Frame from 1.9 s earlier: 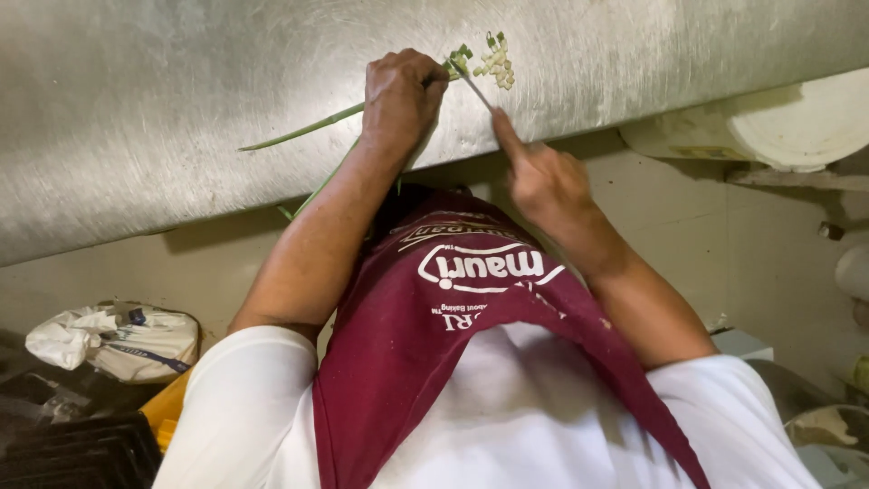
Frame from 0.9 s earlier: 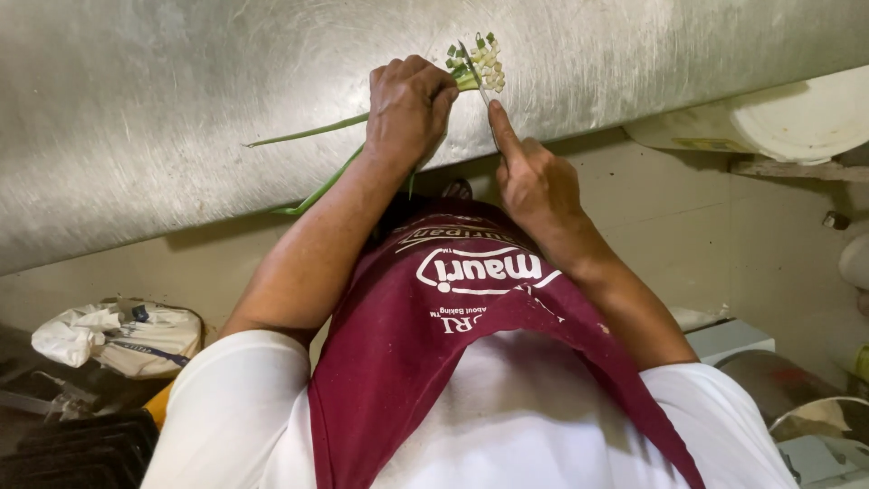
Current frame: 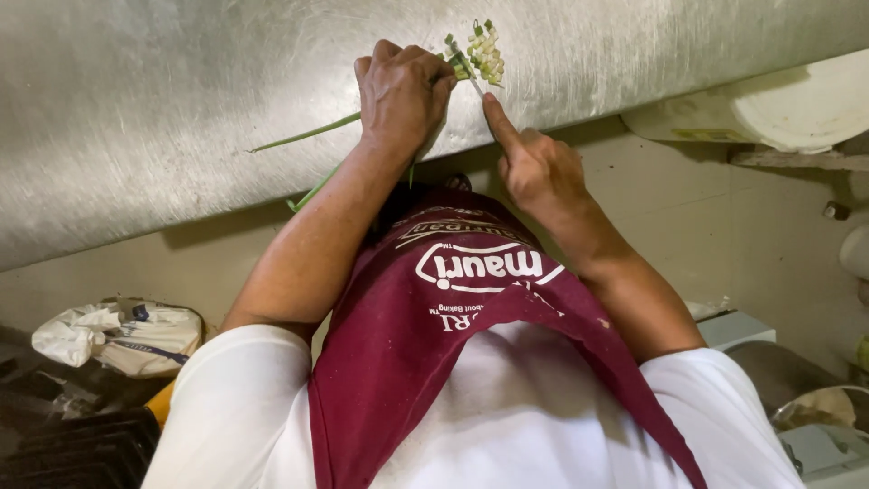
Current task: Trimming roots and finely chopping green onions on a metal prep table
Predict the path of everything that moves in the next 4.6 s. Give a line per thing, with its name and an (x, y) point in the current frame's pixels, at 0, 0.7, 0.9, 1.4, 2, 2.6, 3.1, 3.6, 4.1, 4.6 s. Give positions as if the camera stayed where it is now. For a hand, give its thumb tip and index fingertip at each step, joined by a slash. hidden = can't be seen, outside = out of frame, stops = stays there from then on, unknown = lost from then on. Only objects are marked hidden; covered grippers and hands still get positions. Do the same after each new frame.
small kitchen knife: (479, 90) (493, 98) (478, 96) (491, 106) (480, 110) (463, 98) (493, 91) (474, 91) (480, 94) (467, 87)
bunch of green onions: (399, 96) (395, 98) (396, 98) (391, 100) (387, 113) (386, 108) (404, 93) (404, 103) (401, 109) (399, 108)
left hand: (452, 75)/(449, 77) (446, 78)/(440, 82) (446, 79)/(440, 84) (446, 80)/(440, 81) (436, 87)/(432, 91) (438, 88)/(428, 92) (460, 83)/(446, 80) (451, 92)/(443, 78) (435, 97)/(426, 91) (433, 93)/(424, 96)
right hand: (508, 152)/(497, 96) (529, 151)/(508, 108) (509, 151)/(494, 98) (517, 160)/(503, 111) (503, 163)/(495, 112) (495, 151)/(479, 102) (522, 147)/(505, 89) (499, 147)/(489, 92) (498, 154)/(493, 100) (494, 143)/(481, 87)

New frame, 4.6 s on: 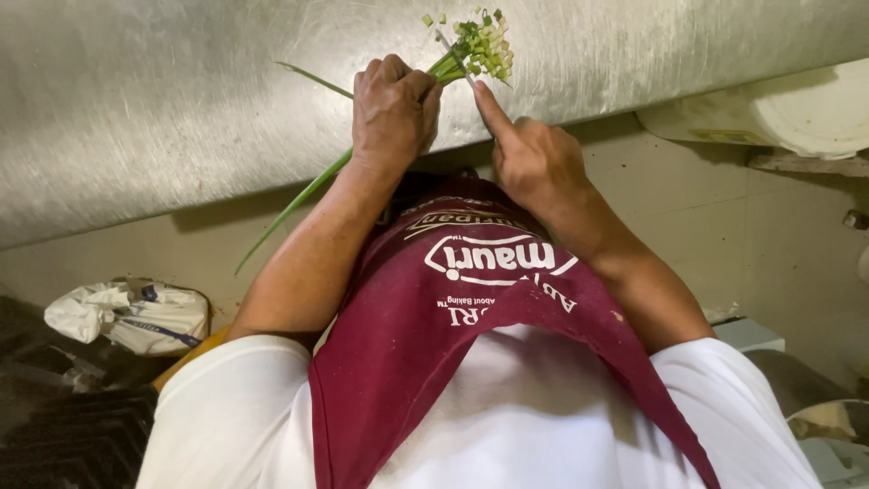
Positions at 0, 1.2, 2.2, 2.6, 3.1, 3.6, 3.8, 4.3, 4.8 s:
small kitchen knife: (471, 80) (463, 85) (465, 92) (453, 90) (477, 90) (474, 96) (488, 101) (472, 98) (472, 94)
left hand: (437, 86)/(427, 89) (438, 84)/(426, 85) (436, 82)/(425, 84) (436, 81)/(425, 82) (450, 79)/(438, 82) (442, 83)/(441, 75) (442, 80)/(441, 77) (433, 78)/(431, 81) (430, 77)/(423, 82)
right hand: (498, 139)/(485, 81) (498, 142)/(483, 84) (494, 157)/(481, 94) (488, 146)/(471, 94) (509, 135)/(490, 88) (492, 152)/(487, 99) (526, 155)/(502, 108) (510, 148)/(485, 101) (502, 144)/(486, 99)

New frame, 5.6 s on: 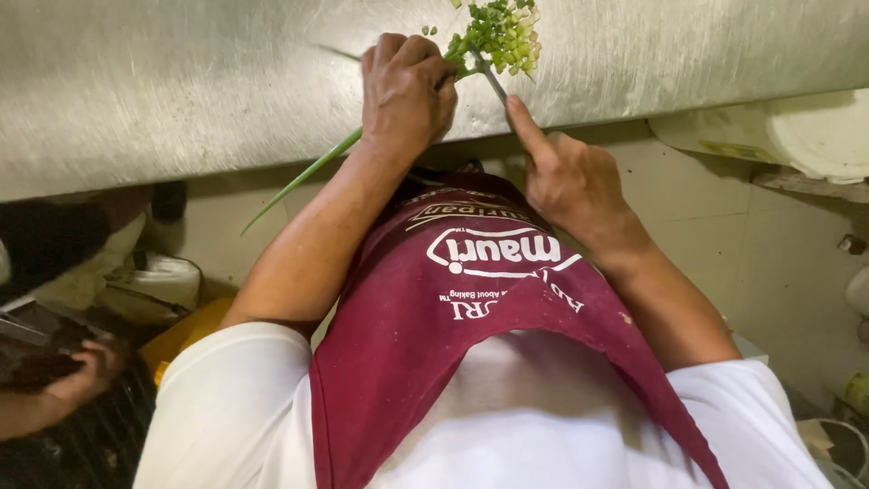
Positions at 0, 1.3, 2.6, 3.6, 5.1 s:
small kitchen knife: (500, 92) (510, 94) (557, 4) (585, 36) (556, 34)
bunch of green onions: (405, 94) (409, 88) (462, 40) (465, 50) (458, 62)
left hand: (443, 74)/(448, 66) (455, 71)/(454, 64) (511, 8)/(504, 20) (517, 11)/(509, 17) (503, 18)/(496, 29)
right hand: (533, 146)/(514, 101) (541, 138)/(523, 95) (589, 65)/outside (647, 81)/(604, 42) (615, 79)/(570, 27)

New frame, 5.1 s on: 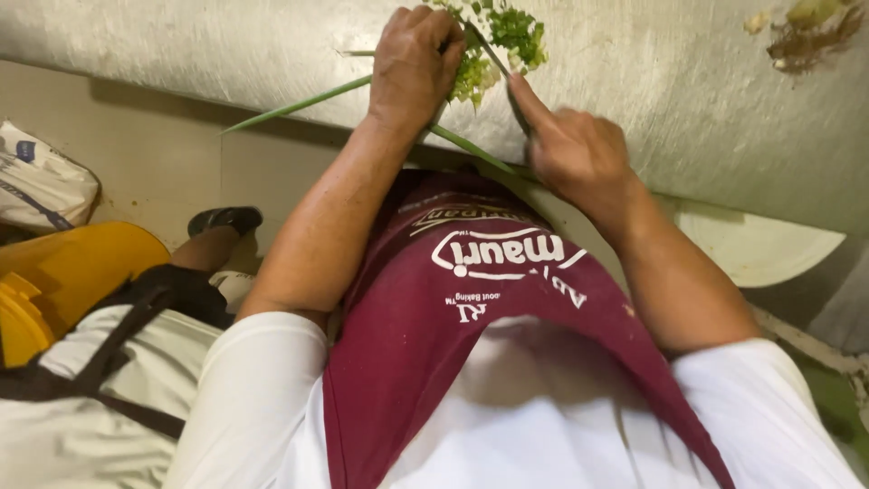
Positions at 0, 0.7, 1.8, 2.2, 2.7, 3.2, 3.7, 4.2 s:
small kitchen knife: (504, 72) (515, 68) (494, 109) (508, 79) (492, 86) (494, 88) (503, 85) (500, 105)
bunch of green onions: (410, 62) (413, 60) (376, 65) (371, 71) (390, 86) (389, 86) (388, 89) (382, 98)
left hand: (463, 38)/(453, 46) (454, 46)/(452, 53) (424, 36)/(413, 40) (421, 44)/(412, 51) (442, 58)/(435, 61) (442, 58)/(433, 61) (444, 64)/(427, 68) (433, 67)/(428, 66)
right hand: (543, 133)/(518, 71) (557, 127)/(528, 70) (541, 155)/(510, 114) (549, 128)/(525, 89) (536, 141)/(505, 89) (539, 149)/(506, 96) (542, 145)/(513, 90) (545, 155)/(512, 103)

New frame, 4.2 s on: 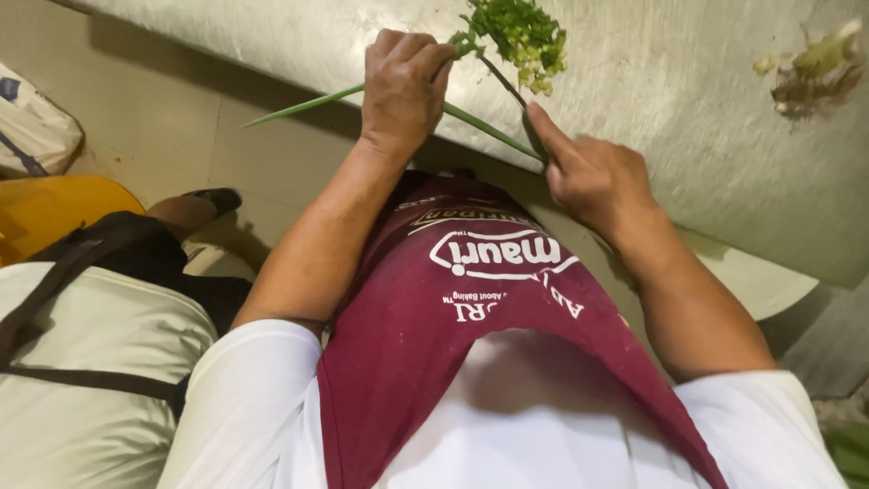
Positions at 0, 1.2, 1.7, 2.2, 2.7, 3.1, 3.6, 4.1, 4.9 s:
small kitchen knife: (519, 99) (480, 62) (490, 77) (511, 86) (501, 81) (515, 58) (531, 61) (533, 72) (500, 75)
bunch of green onions: (402, 73) (395, 66) (396, 68) (388, 67) (387, 72) (377, 79) (410, 52) (402, 68) (403, 63)
pile of chopped green onion: (523, 38) (523, 38) (523, 38) (523, 38) (523, 38) (517, 19) (520, 40) stops
left hand: (458, 50)/(454, 48) (444, 48)/(436, 54) (434, 48)/(433, 55) (431, 50)/(424, 59) (436, 50)/(427, 58) (431, 64)/(430, 58) (464, 51)/(460, 45) (442, 84)/(449, 56) (458, 50)/(461, 46)
right hand: (556, 156)/(531, 100) (527, 134)/(493, 71) (530, 136)/(497, 78) (550, 152)/(520, 93) (541, 143)/(508, 88) (557, 128)/(527, 73) (562, 144)/(536, 74) (563, 142)/(534, 79) (535, 138)/(508, 80)

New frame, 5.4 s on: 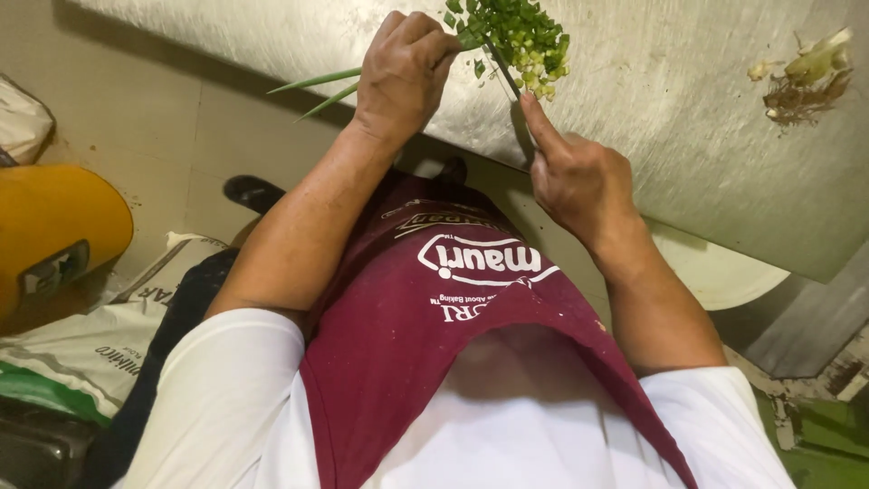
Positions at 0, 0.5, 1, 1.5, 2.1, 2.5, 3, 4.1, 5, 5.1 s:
small kitchen knife: (515, 88) (502, 69) (491, 64) (506, 78) (498, 75) (513, 85) (478, 79) (498, 68) (468, 72) (498, 94)
bunch of green onions: (402, 64) (402, 67) (400, 65) (394, 70) (386, 83) (389, 86) (391, 92) (385, 85) stops
left hand: (460, 46)/(453, 46) (460, 45)/(456, 45) (449, 49)/(446, 52) (444, 46)/(441, 56) (442, 54)/(430, 60) (437, 53)/(426, 64) (429, 53)/(422, 70) (434, 63)/(424, 63) (410, 54)/(412, 64) (405, 56)/(407, 65)
right hand: (546, 148)/(527, 95) (542, 141)/(518, 79) (536, 136)/(507, 74) (543, 144)/(520, 81) (529, 139)/(507, 78) (546, 150)/(522, 89) (519, 146)/(492, 87) (534, 133)/(511, 71) (515, 140)/(481, 80) (537, 156)/(506, 97)

